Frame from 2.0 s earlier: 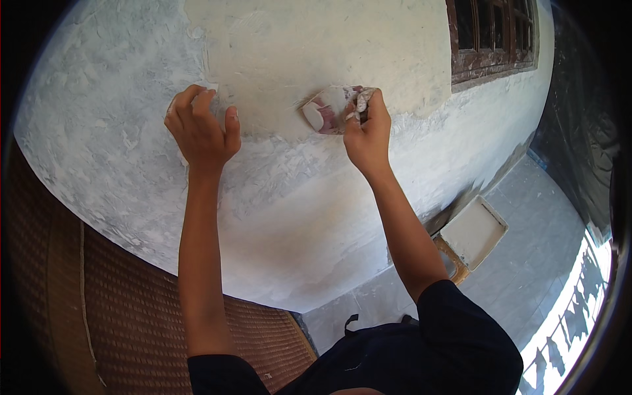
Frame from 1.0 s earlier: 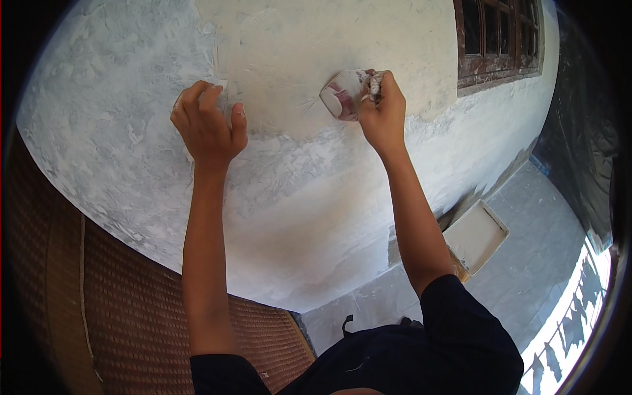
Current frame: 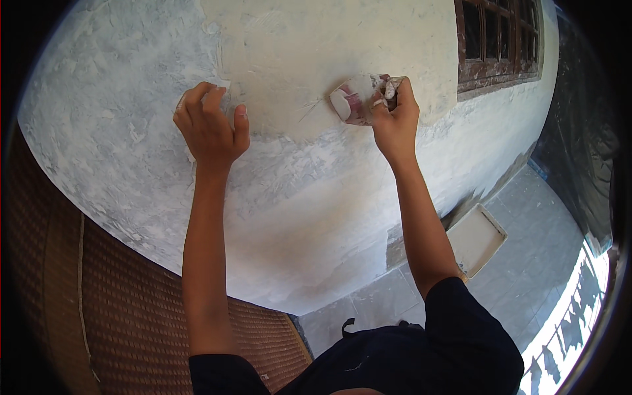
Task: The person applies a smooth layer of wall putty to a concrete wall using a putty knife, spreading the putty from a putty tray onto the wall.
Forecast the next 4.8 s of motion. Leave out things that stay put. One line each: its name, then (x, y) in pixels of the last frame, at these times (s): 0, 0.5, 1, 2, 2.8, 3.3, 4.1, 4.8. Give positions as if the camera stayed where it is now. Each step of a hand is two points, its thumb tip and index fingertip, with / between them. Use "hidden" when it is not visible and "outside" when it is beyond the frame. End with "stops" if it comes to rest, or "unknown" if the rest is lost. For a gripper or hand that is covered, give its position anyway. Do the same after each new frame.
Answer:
putty-covered putty knife: (359, 99) (328, 96) (330, 72) (315, 103) (324, 74) (302, 98) (308, 108) (301, 101)
right hand: (383, 102)/(387, 96) (346, 88)/(334, 80) (332, 82)/(335, 64) (330, 99)/(323, 87) (325, 85)/(325, 64) (310, 98)/(311, 79) (313, 105)/(320, 84) (326, 92)/(320, 81)

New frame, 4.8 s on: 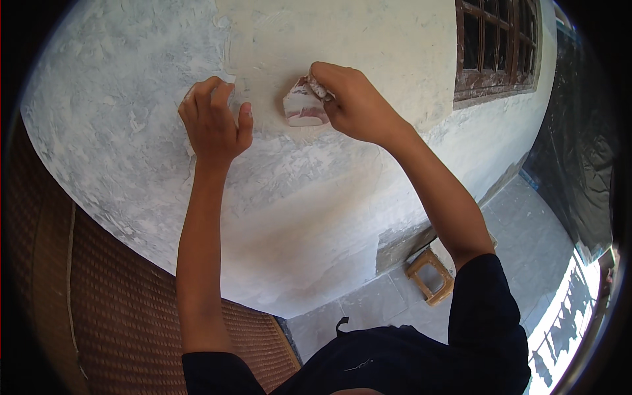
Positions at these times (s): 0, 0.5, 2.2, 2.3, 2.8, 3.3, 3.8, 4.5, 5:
putty-covered putty knife: (306, 102) (339, 92) (329, 108) (325, 110) (362, 105) (394, 109) (368, 149) (347, 141) (365, 177)
right hand: (330, 94)/(326, 82) (361, 88)/(356, 82) (353, 101)/(361, 100) (343, 108)/(350, 106) (372, 109)/(378, 109) (405, 112)/(419, 111) (362, 169)/(370, 164) (336, 165)/(332, 155) (361, 199)/(361, 193)

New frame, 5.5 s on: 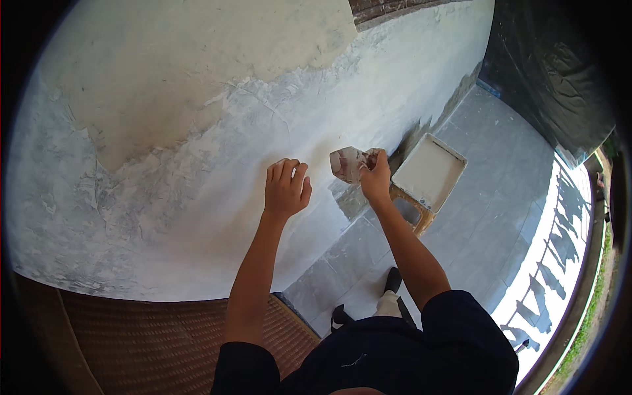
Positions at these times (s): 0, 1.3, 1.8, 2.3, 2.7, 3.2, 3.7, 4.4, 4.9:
putty-covered putty knife: (351, 164) (430, 222) (445, 230) (434, 222) (443, 234) (438, 215) (434, 220) (443, 224) (431, 220)
left hand: (306, 178)/(304, 166) (393, 224)/(394, 212) (400, 222)/(399, 215) (403, 211)/(397, 210) stops
right hand: (363, 164)/(368, 155) (438, 222)/(439, 220) (450, 229)/(451, 226) (439, 221)/(440, 217) (448, 238)/(450, 235) (436, 226)/(437, 222) (431, 229)/(431, 225) (448, 230)/(455, 226) (438, 219)/(440, 214)

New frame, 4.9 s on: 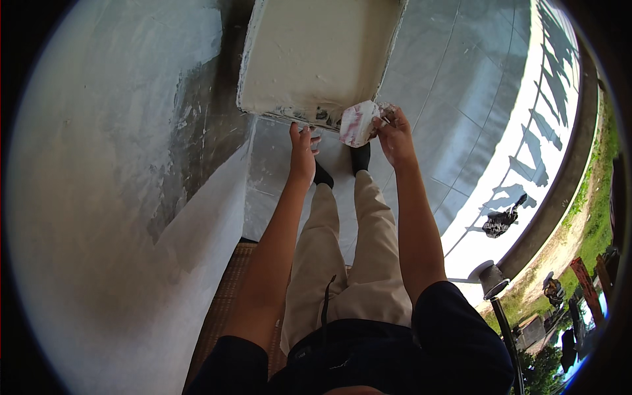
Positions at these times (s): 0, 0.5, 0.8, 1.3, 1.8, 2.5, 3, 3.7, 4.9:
putty-covered putty knife: (361, 123) (394, 134) (402, 101) (362, 84) (356, 107) (342, 89) (337, 99) (342, 91) (337, 91)
left hand: (306, 126)/(300, 119) (310, 122)/(308, 119) (313, 124)/(309, 118) (319, 130)/(310, 122) (314, 131)/(305, 123) (309, 129)/(307, 121) unknown
right hand: (376, 119)/(378, 105) (403, 132)/(405, 122) (418, 95)/(416, 81) (364, 70)/(362, 66) (360, 99)/(359, 95) (352, 76)/(338, 64) (348, 94)/(336, 80) (360, 84)/(353, 67) (351, 83)/(340, 67)

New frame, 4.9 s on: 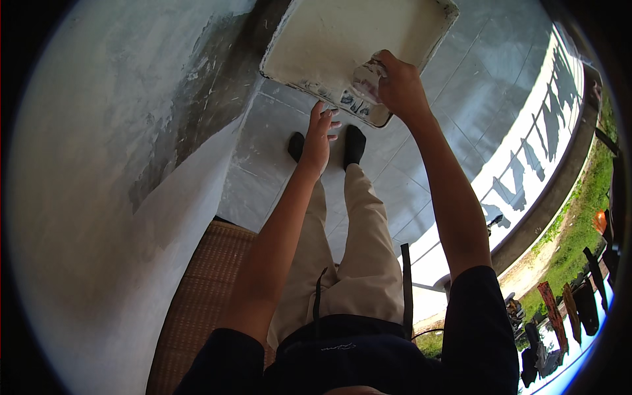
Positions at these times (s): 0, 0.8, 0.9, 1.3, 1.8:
putty-covered putty knife: (367, 80) (364, 96) (362, 98) (337, 86) (156, 132)
left hand: (327, 111)/(324, 103) (324, 110)/(321, 102) (319, 110)/(319, 103) (278, 124)/(282, 110) (143, 202)/(156, 155)
right hand: (383, 76)/(377, 58) (378, 84)/(371, 67) (377, 83)/(369, 67) (355, 75)/(351, 67) (184, 115)/(175, 77)

